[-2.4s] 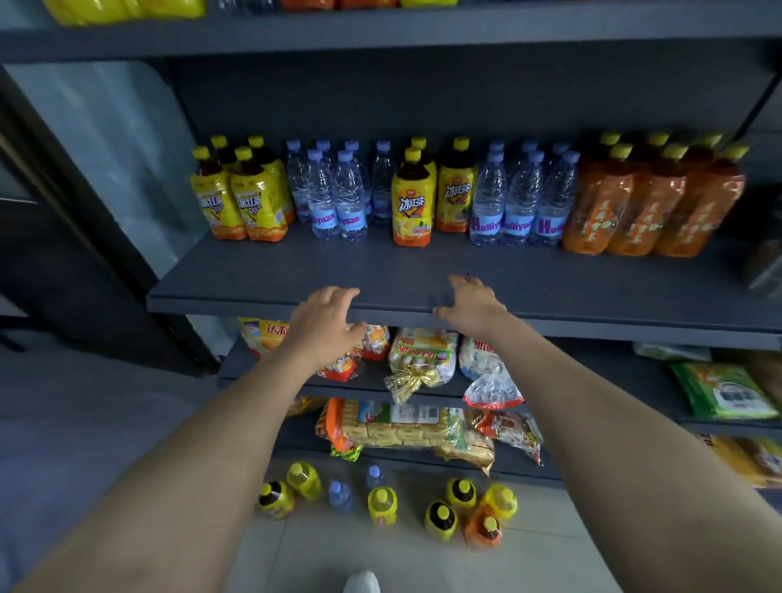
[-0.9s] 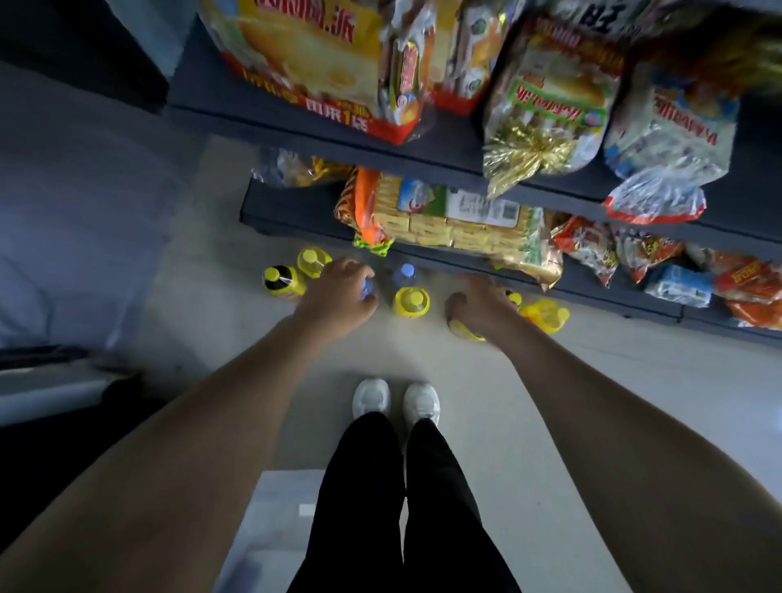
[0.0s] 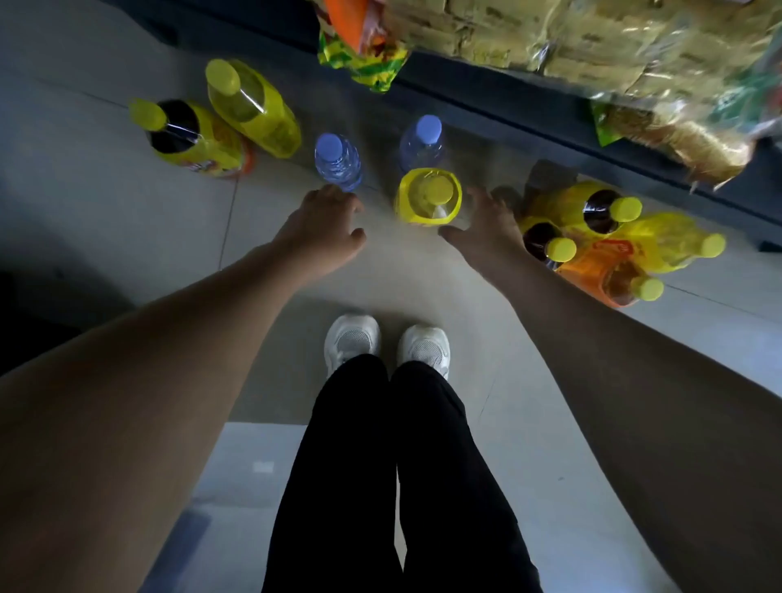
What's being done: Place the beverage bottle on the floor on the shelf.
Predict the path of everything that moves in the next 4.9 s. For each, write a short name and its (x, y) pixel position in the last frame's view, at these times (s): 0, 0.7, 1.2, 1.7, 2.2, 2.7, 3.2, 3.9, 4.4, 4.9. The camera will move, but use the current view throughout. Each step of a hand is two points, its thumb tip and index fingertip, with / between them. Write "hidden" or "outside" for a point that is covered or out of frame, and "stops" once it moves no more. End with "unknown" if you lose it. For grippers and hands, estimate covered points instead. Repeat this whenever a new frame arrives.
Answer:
left hand: (360, 230)/(355, 204) (357, 217)/(353, 199) (342, 221)/(338, 194) unknown
right hand: (440, 229)/(464, 189) (420, 202)/(437, 173) (444, 205)/(465, 169) unknown

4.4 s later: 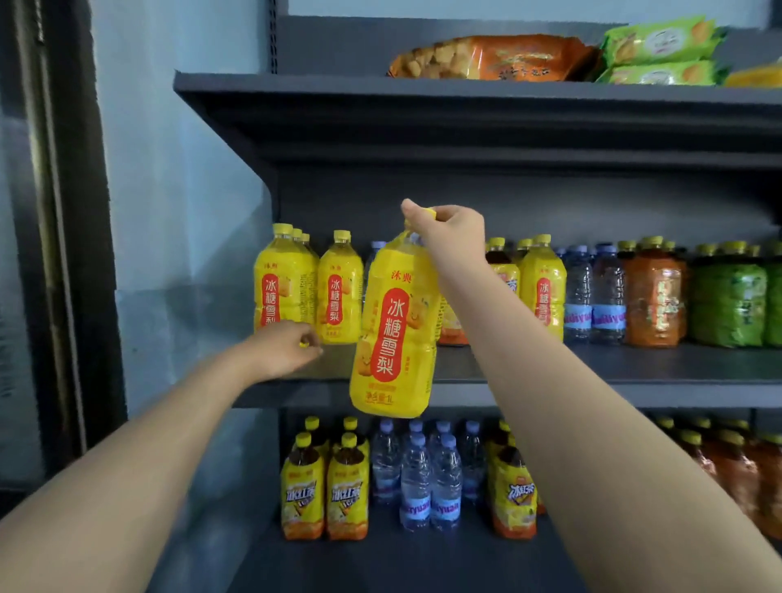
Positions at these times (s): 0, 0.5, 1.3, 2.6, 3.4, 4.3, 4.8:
large yellow pear drink bottle: (398, 318) (347, 294) (350, 296) (332, 292) stops
left hand: (324, 346)/(319, 345) (308, 359)/(305, 355) (313, 361)/(314, 358) (315, 360)/(312, 359) (302, 356)/(302, 355) (483, 399)/(464, 397) (613, 478)/(585, 467)
right hand: (403, 196)/(408, 226) (331, 198)/(350, 219) (334, 293)/(366, 243) (323, 292)/(359, 249) (362, 344)/(380, 318) (590, 411)/(582, 391) (701, 479)/(674, 442)

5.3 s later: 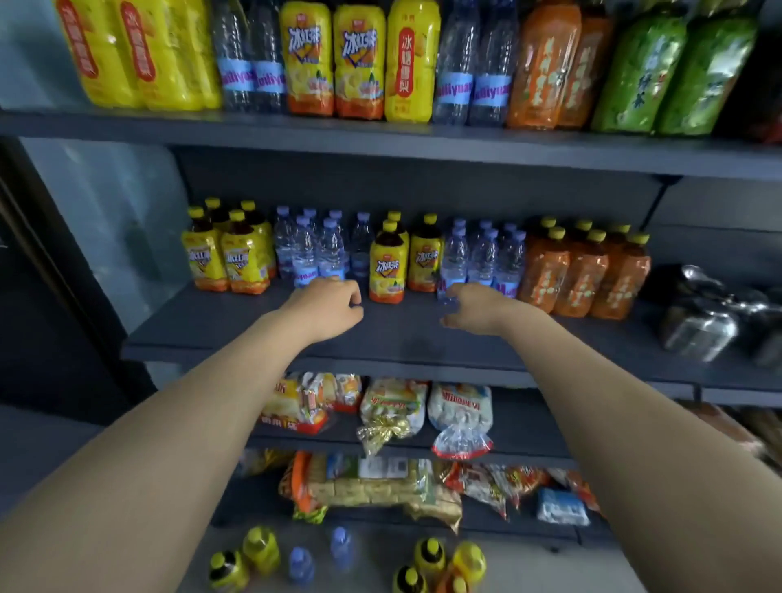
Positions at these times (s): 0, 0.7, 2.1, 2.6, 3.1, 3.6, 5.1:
large orange jasmine tea bottle: (453, 583) (453, 583) (448, 589) (450, 588) (450, 592) (466, 575) outside
left hand: (360, 306)/(355, 302) (407, 465)/(399, 453) outside outside outside outside (741, 490)/(696, 470)
right hand: (439, 318)/(448, 292) (465, 476)/(462, 453) outside/(459, 580) outside/(459, 578) outside/(458, 580) (466, 572)/(472, 556) outside

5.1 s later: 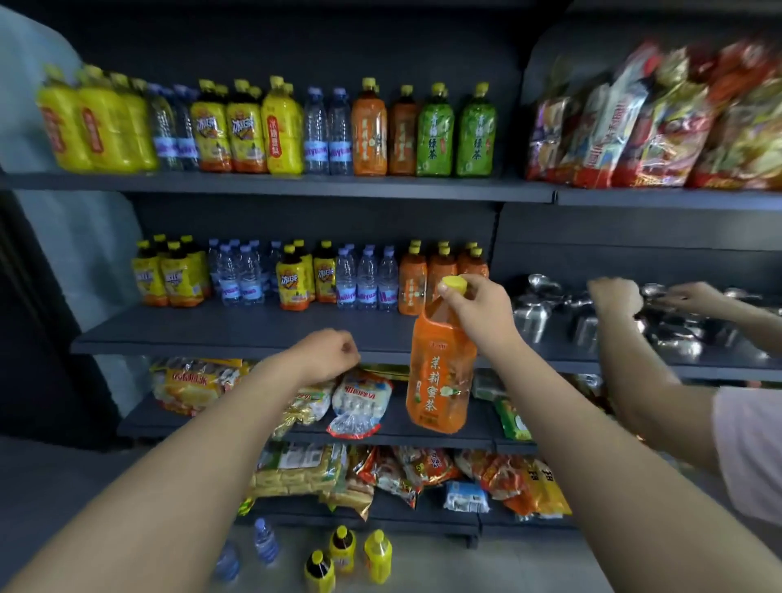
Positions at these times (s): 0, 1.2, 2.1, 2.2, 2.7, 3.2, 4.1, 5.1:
large orange jasmine tea bottle: (441, 361) (378, 157) (399, 123) (396, 127) (391, 125) (393, 128) stops
left hand: (358, 351)/(356, 352) (343, 174)/(342, 175) (380, 189)/(378, 174) (379, 191)/(378, 174) (379, 188)/(380, 175) (376, 181)/(377, 175) (378, 185)/(376, 175) (373, 180)/(375, 176)
right hand: (441, 281)/(448, 278) (389, 66)/(393, 92) (398, 49)/(402, 68) (392, 54)/(399, 66) (386, 109)/(414, 83) (387, 124)/(417, 91) (392, 124)/(422, 97) (397, 143)/(422, 100)

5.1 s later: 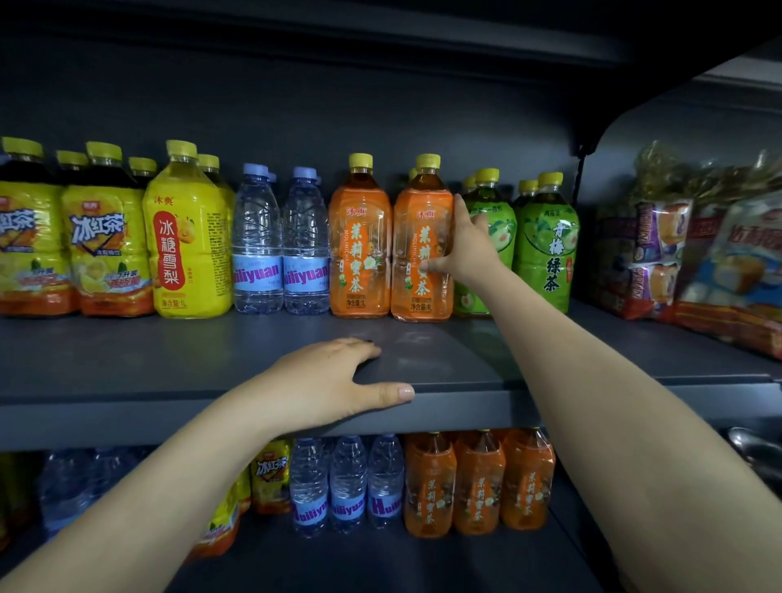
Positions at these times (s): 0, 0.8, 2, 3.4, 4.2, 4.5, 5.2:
left hand: (415, 392)/(391, 341) (421, 389)/(394, 341) (278, 434)/(247, 437) unknown
right hand: (418, 264)/(460, 192) (419, 264)/(460, 203) (441, 400)/(472, 350) outside outside outside outside

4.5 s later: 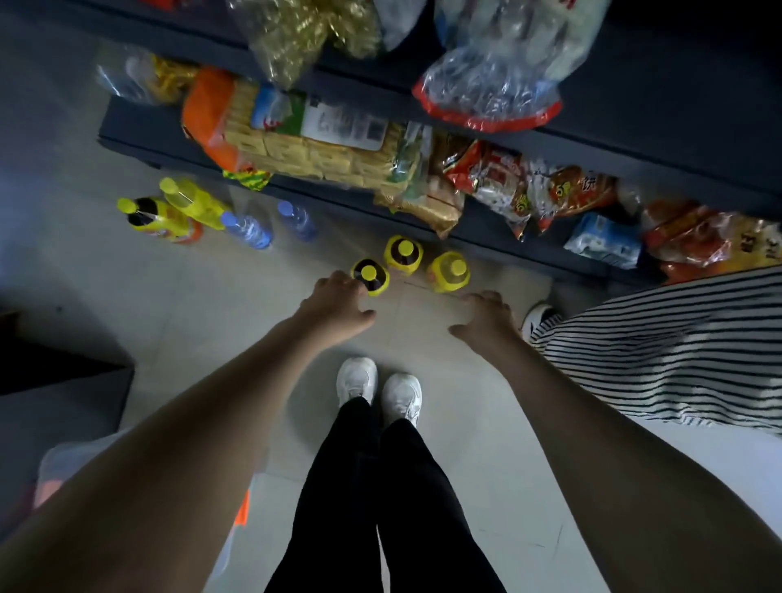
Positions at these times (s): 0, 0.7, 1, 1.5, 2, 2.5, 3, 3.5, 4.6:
large yellow pear drink bottle: (448, 271) (448, 271) (446, 271) (447, 272) (449, 285) (503, 256) hidden hidden hidden
left hand: (372, 312)/(361, 291) (403, 282)/(397, 271) (404, 273)/(397, 266) (404, 272)/(402, 261) (394, 283)/(392, 269) (365, 293)/(358, 266) unknown
right hand: (449, 328)/(460, 298) (453, 286)/(469, 271) (446, 276)/(461, 258) (449, 272)/(463, 261) (457, 283)/(470, 268) (535, 242)/(564, 211) unknown

